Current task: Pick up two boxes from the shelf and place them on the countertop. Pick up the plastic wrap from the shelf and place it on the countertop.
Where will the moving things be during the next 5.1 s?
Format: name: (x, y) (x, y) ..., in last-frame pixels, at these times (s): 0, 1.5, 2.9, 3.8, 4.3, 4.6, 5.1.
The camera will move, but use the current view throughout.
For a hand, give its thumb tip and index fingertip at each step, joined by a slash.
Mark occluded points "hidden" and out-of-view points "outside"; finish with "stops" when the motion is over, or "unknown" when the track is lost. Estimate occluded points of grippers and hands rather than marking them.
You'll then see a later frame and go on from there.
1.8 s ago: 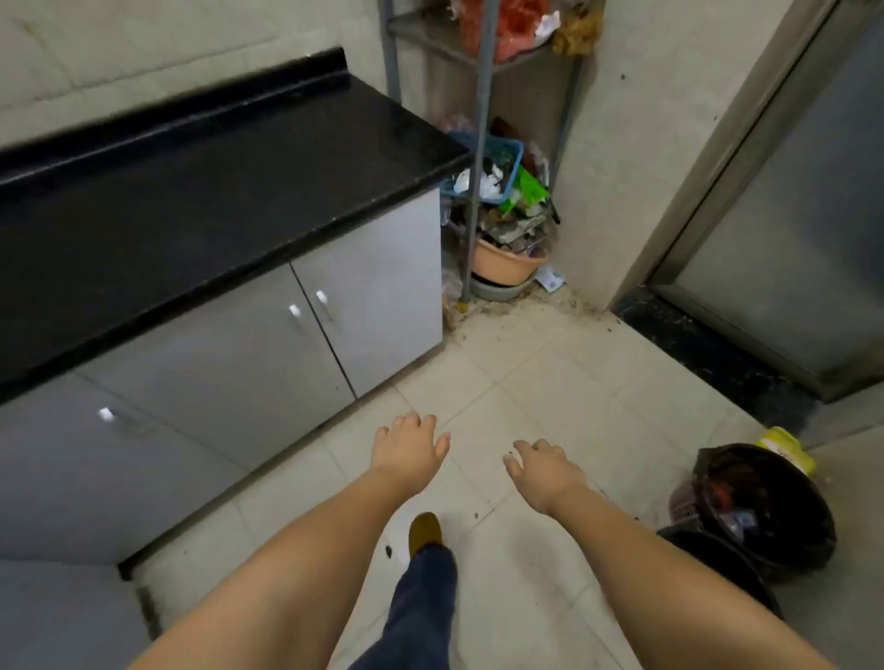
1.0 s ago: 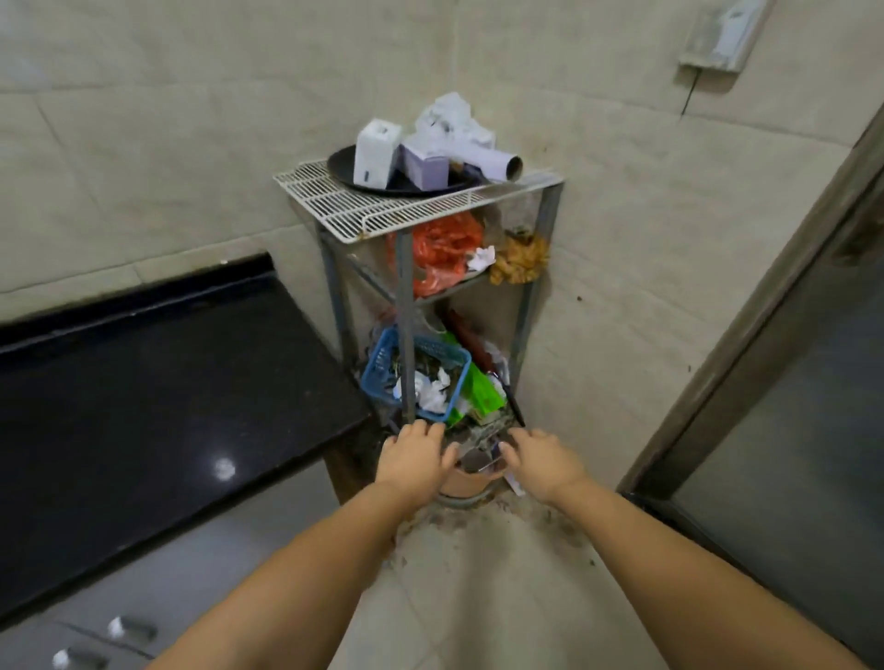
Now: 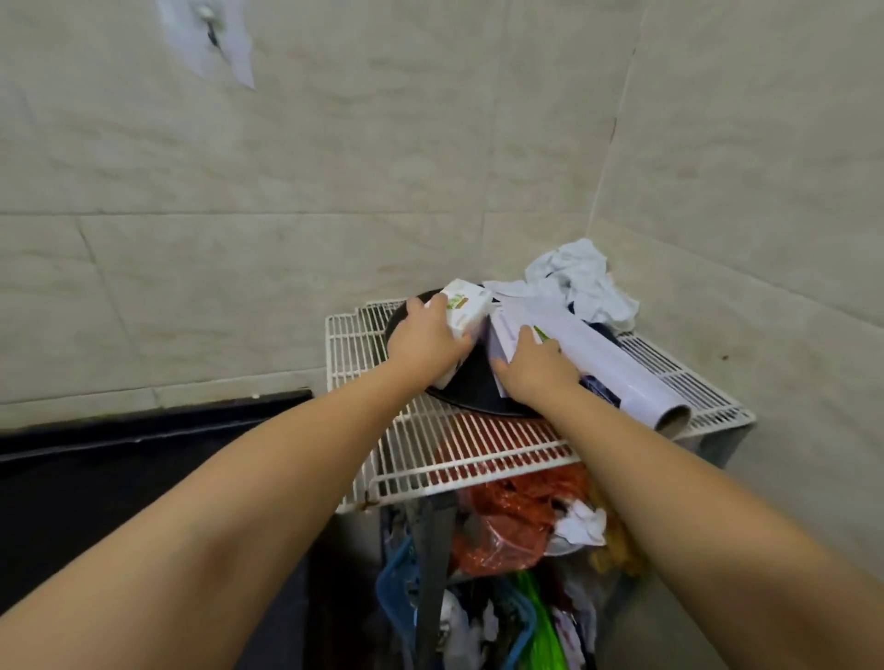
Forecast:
white tissue box: (460, 315) outside outside stops
purple cardboard box: (511, 338) (75, 644) hidden (105, 629) outside outside hidden
thick plastic wrap roll: (605, 366) hidden (556, 332) (204, 509) (54, 511) outside hidden
printed wrapping paper: (605, 373) hidden (556, 332) (203, 509) (54, 511) outside hidden
left hand: (470, 331)/(443, 298) outside (459, 360)/(454, 351) (155, 574)/(63, 629) outside outside unknown
right hand: (499, 356)/(526, 335) (96, 573)/(142, 509) (515, 320)/(546, 319) (176, 505)/(217, 487) (23, 511)/(76, 490) outside unknown

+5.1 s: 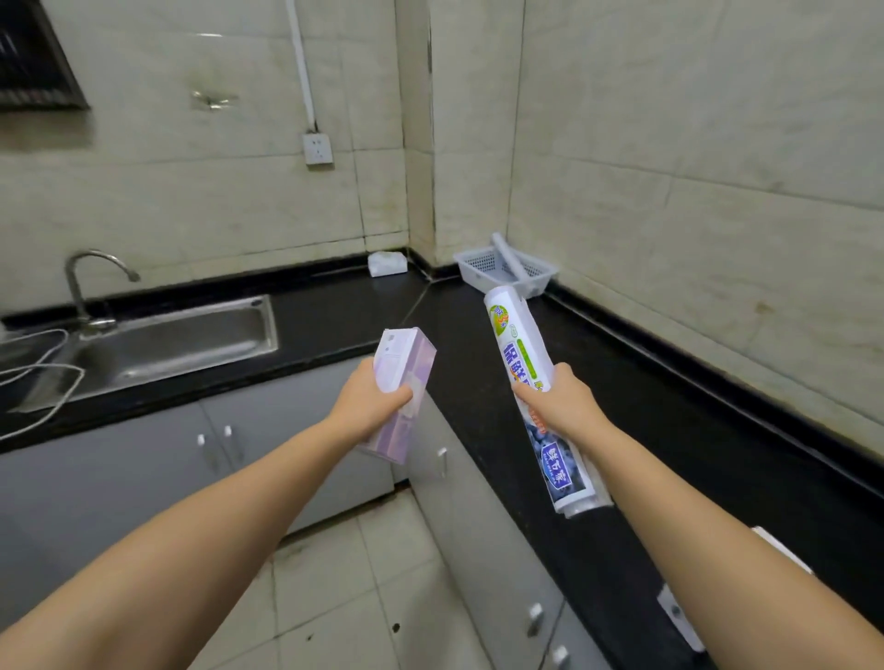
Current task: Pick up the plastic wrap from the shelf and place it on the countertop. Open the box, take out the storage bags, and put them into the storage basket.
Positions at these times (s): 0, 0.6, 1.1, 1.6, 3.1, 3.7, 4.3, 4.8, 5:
purple cardboard box: (398, 394) (405, 323) (451, 314) (470, 320) (494, 256) (489, 252) (490, 247) (487, 252) (482, 258)
thick plastic wrap roll: (541, 401) (498, 327) (516, 336) (519, 345) (504, 320) stops
printed wrapping paper: (541, 401) (515, 347) (534, 368) (535, 383) (528, 397) stops
left hand: (407, 386)/(390, 365) (413, 321)/(404, 306) (452, 319)/(460, 308) (469, 325)/(484, 318) (489, 265)/(503, 243) (482, 262)/(498, 239) (491, 258)/(503, 232) (493, 263)/(506, 240) (493, 266)/(505, 244)
right hand: (512, 382)/(541, 381) (485, 321)/(506, 322) (506, 323)/(525, 333) (510, 335)/(529, 341) (515, 273)/(540, 263) (509, 246)/(515, 240) (497, 242)/(509, 240) (501, 251)/(496, 254) (511, 255)/(509, 260)

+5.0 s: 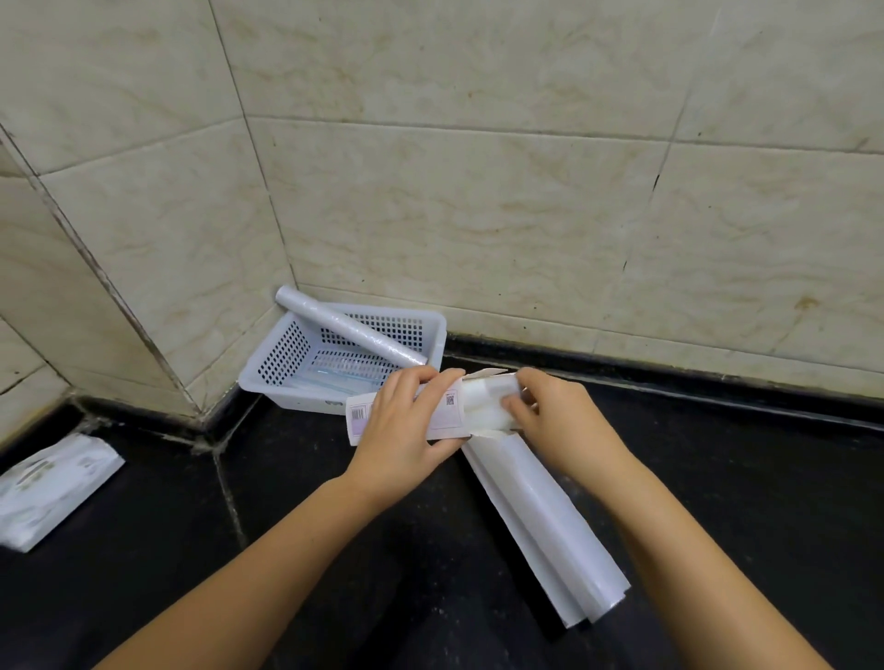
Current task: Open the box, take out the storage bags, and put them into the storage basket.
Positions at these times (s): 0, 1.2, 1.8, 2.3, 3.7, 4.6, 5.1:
purple cardboard box: (412, 414) (381, 528) stops
thick plastic wrap roll: (555, 525) (555, 525) hidden hidden (532, 374) (321, 334) (346, 350)
bundle of white storage bags: (489, 403) (416, 427) (353, 356) (326, 385) (334, 380) stops
left hand: (465, 430)/(461, 368) (399, 419)/(407, 414) (318, 383)/(306, 403) (294, 377)/(282, 400) (438, 445)/(439, 424) (336, 384)/(328, 408) (564, 375)/(554, 389)
right hand: (506, 394)/(510, 408) (444, 411)/(429, 356) (364, 344)/(362, 342) (331, 393)/(340, 373) (530, 389)/(539, 355) (347, 350)/(354, 318) (648, 407)/(657, 384)

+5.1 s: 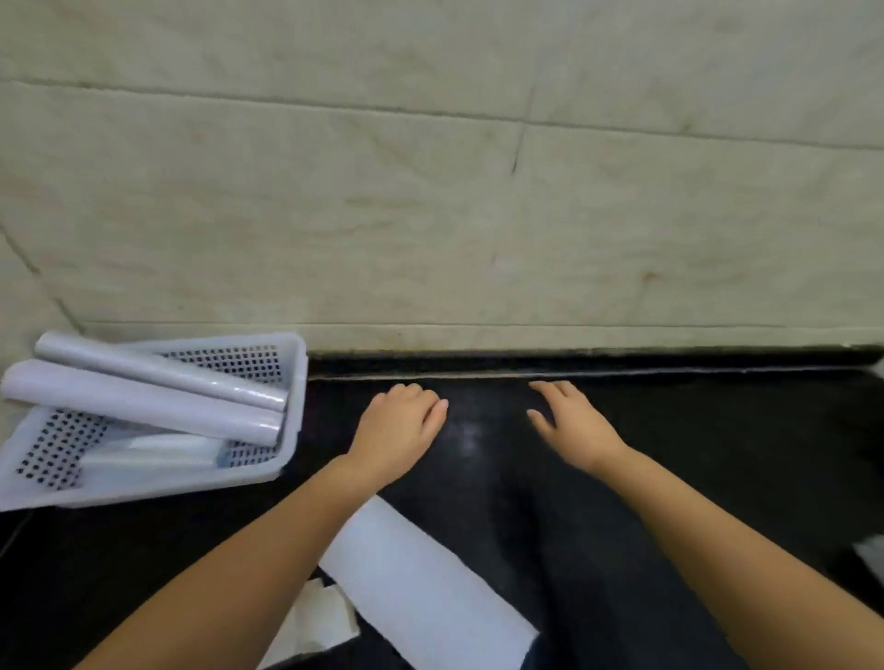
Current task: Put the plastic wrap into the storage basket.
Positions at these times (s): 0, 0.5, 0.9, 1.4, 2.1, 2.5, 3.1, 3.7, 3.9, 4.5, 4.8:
white tissue box: (872, 558) outside outside (837, 517) outside outside outside outside outside outside outside
left hand: (441, 396)/(433, 411) (821, 582)/(788, 572) (773, 625)/(774, 594) (685, 566)/(667, 535) outside outside outside outside outside outside outside
right hand: (528, 408)/(532, 380) outside outside (760, 498)/(773, 428) outside outside outside outside outside outside outside

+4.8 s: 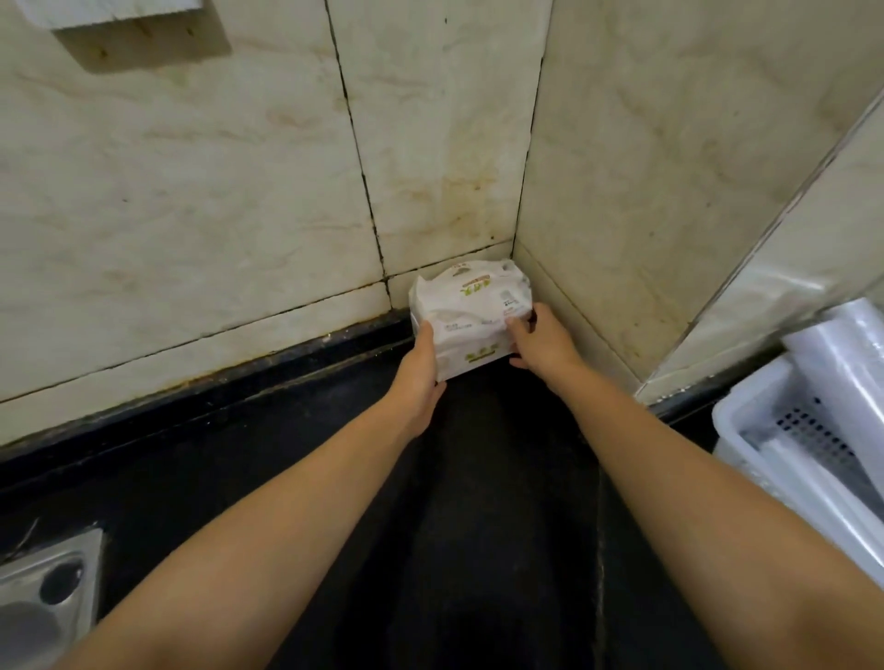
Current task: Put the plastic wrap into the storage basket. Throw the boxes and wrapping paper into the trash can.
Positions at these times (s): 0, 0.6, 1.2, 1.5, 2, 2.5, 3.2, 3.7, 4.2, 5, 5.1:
bundle of white storage bags: (818, 497) (818, 497) (818, 497) (822, 485) (807, 508) outside (829, 485) (846, 481) (876, 467) (878, 518) (869, 530)
left hand: (430, 321)/(448, 325) (643, 460)/(660, 477) (834, 455)/(858, 481) (807, 417)/(818, 433) (776, 465)/(788, 472) (815, 491)/(832, 478) (821, 504)/(796, 502) (818, 514)/(799, 505) (776, 508)/(779, 491) (766, 494)/(779, 463) (776, 511)/(804, 457)
right hand: (509, 314)/(516, 309) (761, 488)/(739, 503) (859, 549)/(850, 529) (836, 526)/(843, 521) (838, 533)/(857, 500) outside (861, 528)/(822, 492) (859, 520)/(826, 484) (878, 497)/(865, 458) outside/(860, 496) (875, 513)/(856, 481)

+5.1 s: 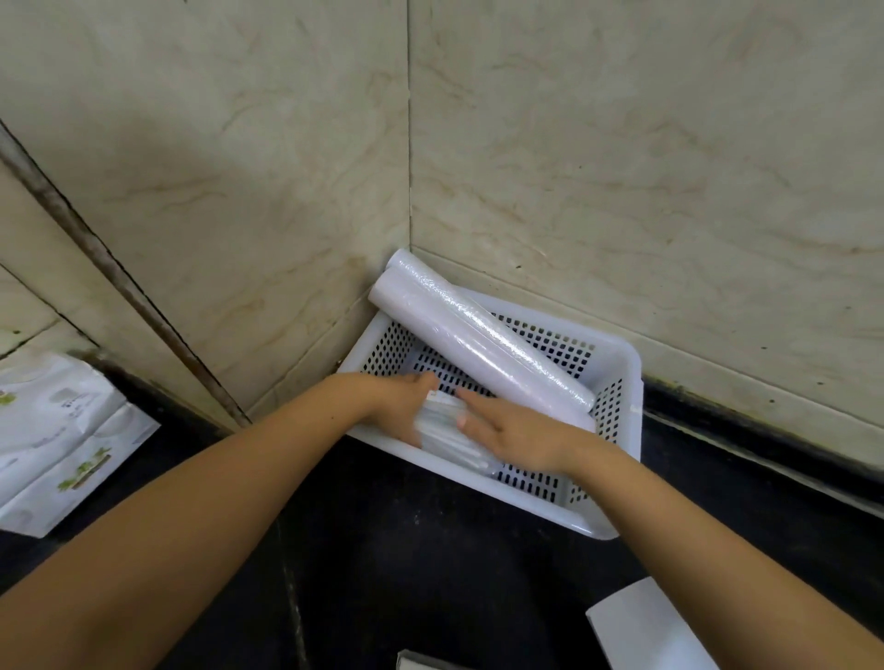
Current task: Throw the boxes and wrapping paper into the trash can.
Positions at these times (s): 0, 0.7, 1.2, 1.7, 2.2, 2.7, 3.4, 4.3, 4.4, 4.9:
purple cardboard box: (424, 663) (424, 663) (424, 663) (424, 663) (424, 663) outside outside hidden hidden hidden
thick plastic wrap roll: (479, 351) (469, 343) (512, 250) (474, 323) (497, 346) (497, 346) (497, 346) hidden hidden hidden
printed wrapping paper: (644, 629) (644, 629) (644, 629) (644, 629) (644, 629) outside hidden hidden hidden hidden
thin plastic wrap roll: (496, 330) (496, 330) (490, 331) (471, 365) (472, 374) (472, 374) (472, 374) hidden hidden hidden
left hand: (422, 448)/(436, 386) (441, 371)/(420, 391) (491, 341)/(494, 307) (460, 387)/(462, 354) (567, 571)/(574, 510) outside outside unknown
right hand: (457, 418)/(458, 391) (483, 386)/(495, 340) (536, 313)/(551, 268) (507, 355)/(512, 318) (691, 521)/(678, 499) outside unknown

